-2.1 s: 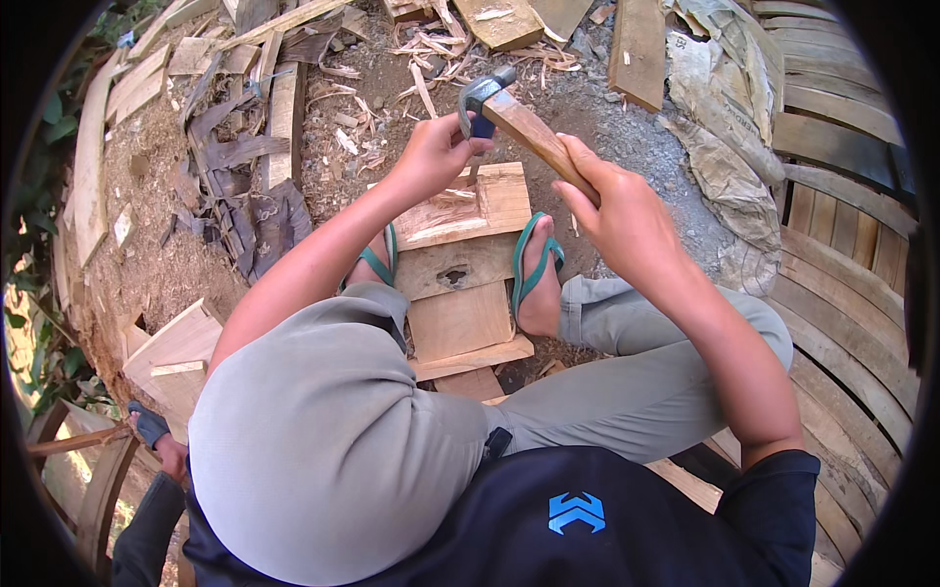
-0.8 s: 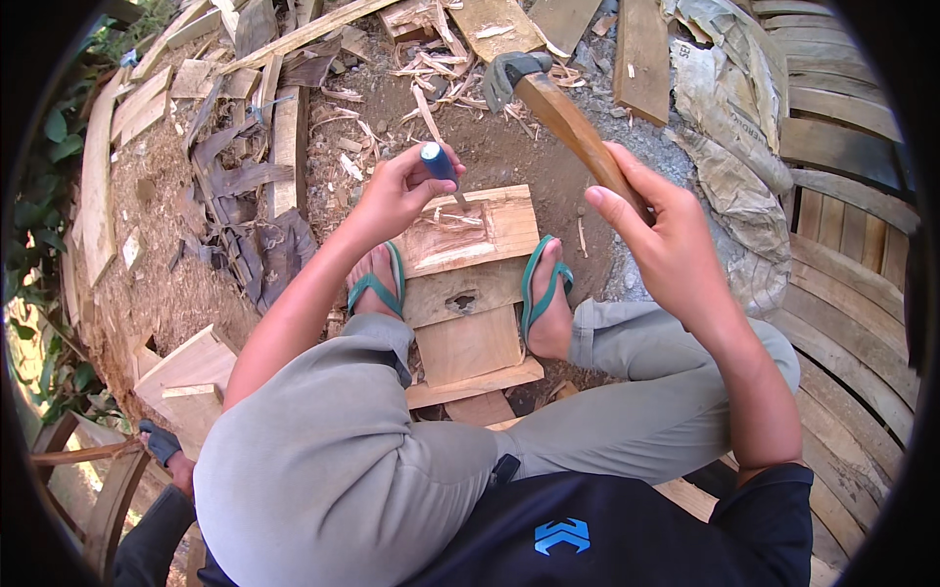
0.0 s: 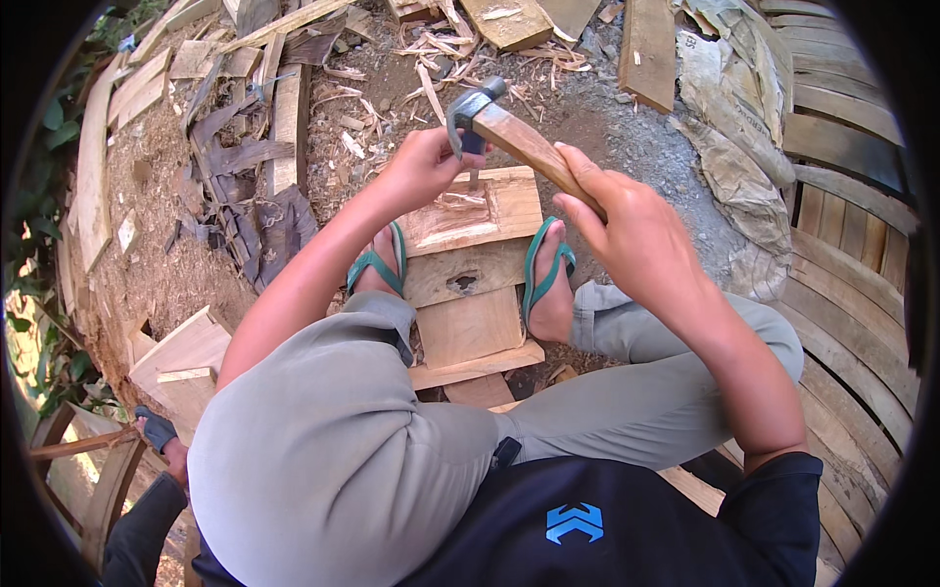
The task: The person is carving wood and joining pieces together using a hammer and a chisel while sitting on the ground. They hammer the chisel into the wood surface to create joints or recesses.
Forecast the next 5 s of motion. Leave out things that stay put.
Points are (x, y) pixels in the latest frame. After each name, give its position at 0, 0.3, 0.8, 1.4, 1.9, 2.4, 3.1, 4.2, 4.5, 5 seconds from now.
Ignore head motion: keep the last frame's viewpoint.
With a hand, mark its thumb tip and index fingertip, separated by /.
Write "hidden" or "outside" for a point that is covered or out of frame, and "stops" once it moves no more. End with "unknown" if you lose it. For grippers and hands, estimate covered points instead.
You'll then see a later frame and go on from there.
claw hammer with wooden handle: (521, 141) (534, 127) (555, 100) (590, 92) (585, 105) (583, 116) (595, 107) (593, 94) (591, 113) (610, 112)
blue-handled chisel: (473, 150) (476, 144) (486, 144) (463, 154) (466, 185) (483, 187) (490, 157) (508, 140) (514, 142) (516, 157)
left hand: (473, 163)/(482, 148) (479, 156)/(488, 142) (490, 167)/(494, 143) (474, 170)/(465, 136) (490, 200)/(474, 169) (504, 202)/(495, 175) (510, 172)/(491, 155) (531, 163)/(510, 143) (535, 166)/(512, 150) (537, 184)/(522, 158)
right hand: (573, 195)/(573, 133) (575, 175)/(580, 127) (592, 169)/(597, 129) (622, 168)/(627, 124) (619, 183)/(623, 136) (625, 197)/(627, 143) (651, 198)/(656, 125) (617, 180)/(629, 128) (620, 193)/(628, 138) (624, 203)/(631, 153)

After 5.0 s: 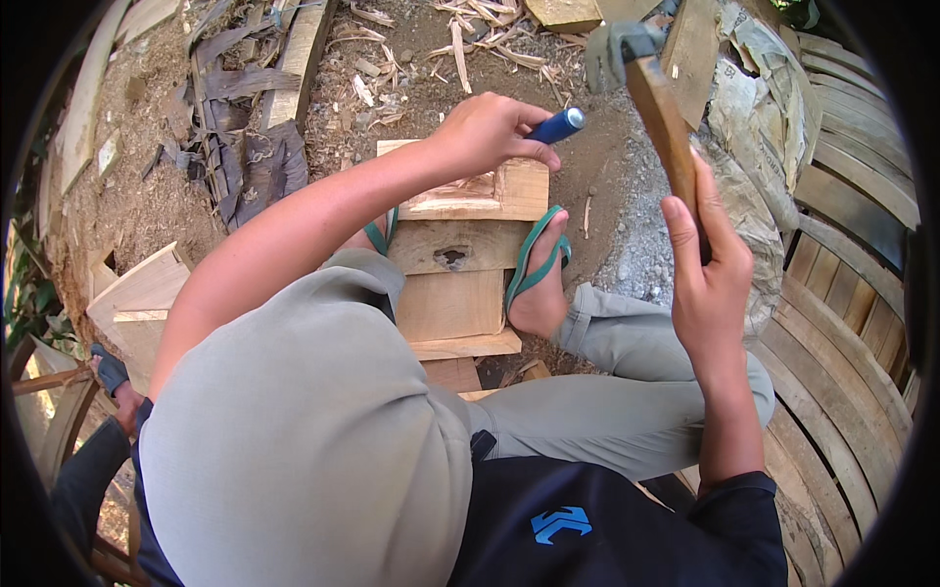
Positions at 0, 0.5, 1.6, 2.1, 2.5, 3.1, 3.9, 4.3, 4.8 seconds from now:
claw hammer with wooden handle: (660, 112) (622, 143) (691, 118) (693, 121) (696, 124) (692, 126) (619, 150) (515, 187) (478, 206)
blue-handled chisel: (540, 135) (536, 129) (421, 95) (457, 103) (455, 103) (461, 118) (410, 69) (350, 28) (358, 35)
left hand: (558, 167)/(546, 138) (541, 152)/(544, 137) (431, 93)/(433, 81) (471, 116)/(469, 92) (470, 115)/(466, 93) (475, 126)/(470, 111) (415, 48)/(416, 49) (337, 5)/(348, 4) (350, 12)/(356, 15)
right hand: (655, 206)/(670, 158) (648, 219)/(660, 172) (677, 182)/(679, 152) (676, 188)/(675, 154) (674, 189)/(672, 157) (669, 191)/(667, 157) (612, 210)/(619, 178) (464, 260)/(499, 214) (474, 193)/(486, 182)

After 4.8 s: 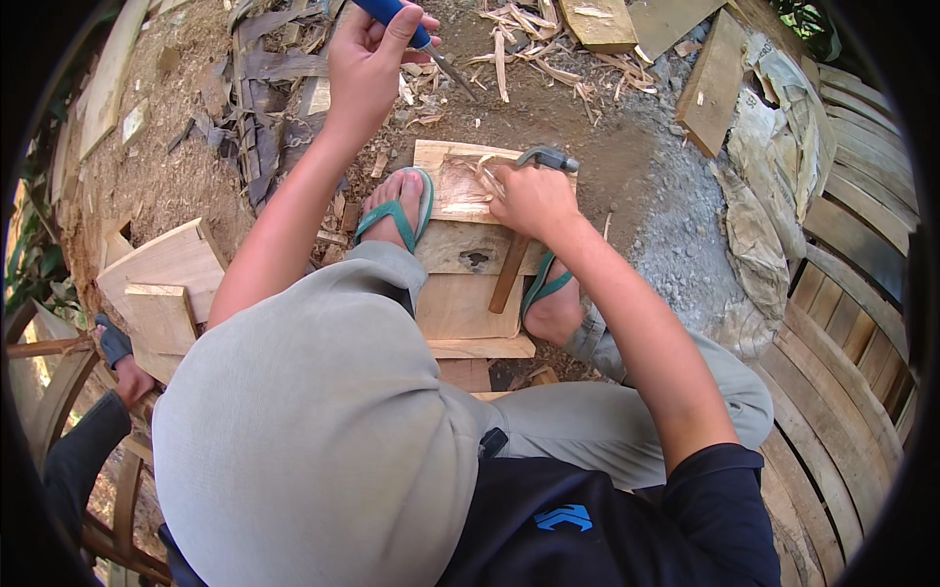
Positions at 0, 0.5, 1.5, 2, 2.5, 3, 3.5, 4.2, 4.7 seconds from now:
bunch of wood shavings: (486, 178) (488, 180) (509, 99) hidden hidden hidden hidden hidden hidden
left hand: (410, 9)/(414, 13) (413, 8)/(416, 6) (402, 9)/(404, 5) (406, 10)/(408, 6) (406, 8)/(408, 5) (403, 10)/(406, 6) (400, 9)/(401, 9) (392, 1)/(391, 4) (387, 3)/(388, 6)
right hand: (502, 199)/(513, 189) (504, 201)/(518, 198) (540, 114)/(545, 131) (475, 174)/(496, 193) (475, 195)/(480, 203) (514, 151)/(519, 139) (506, 188)/(505, 189) (482, 178)/(489, 173) (488, 150)/(492, 147)

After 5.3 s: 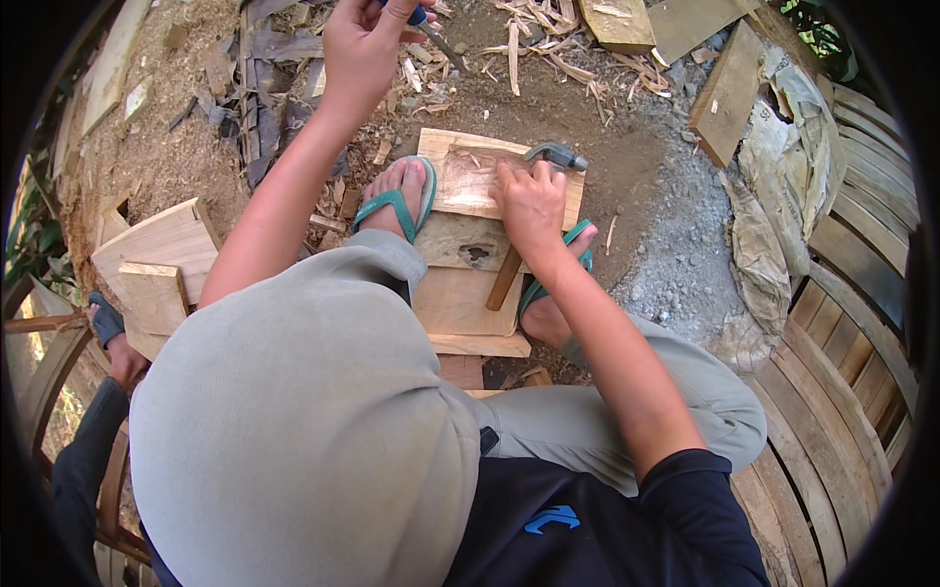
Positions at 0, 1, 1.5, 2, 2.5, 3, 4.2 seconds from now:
right hand: (501, 186)/(505, 173) (510, 179)/(509, 176) (506, 188)/(503, 182) (590, 91)/(590, 82) (499, 182)/(500, 185) (494, 187)/(492, 188) (466, 175)/(478, 160)

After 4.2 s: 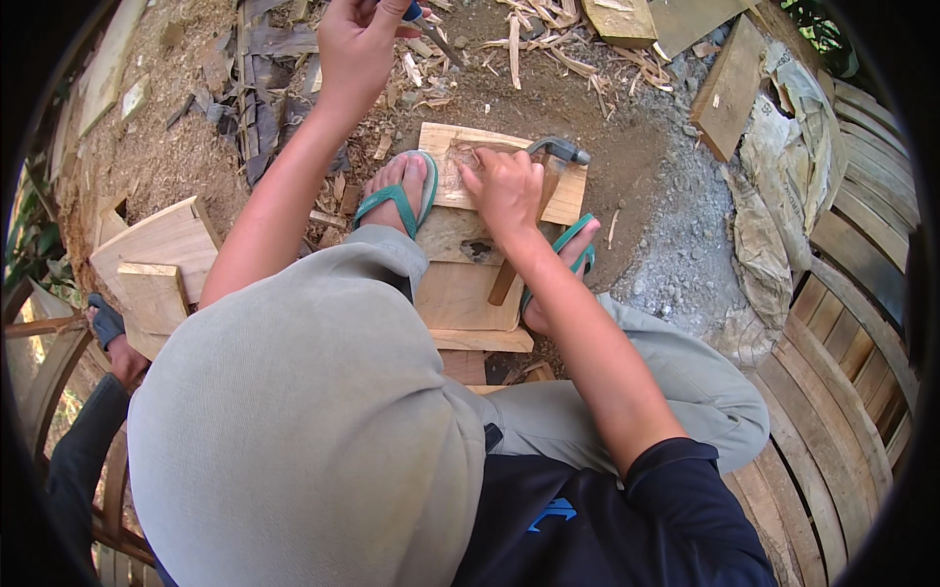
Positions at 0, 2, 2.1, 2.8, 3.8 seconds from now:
right hand: (467, 170)/(479, 154) (467, 145)/(476, 157) (467, 146)/(476, 159) (478, 163)/(467, 150) (508, 121)/(508, 114)

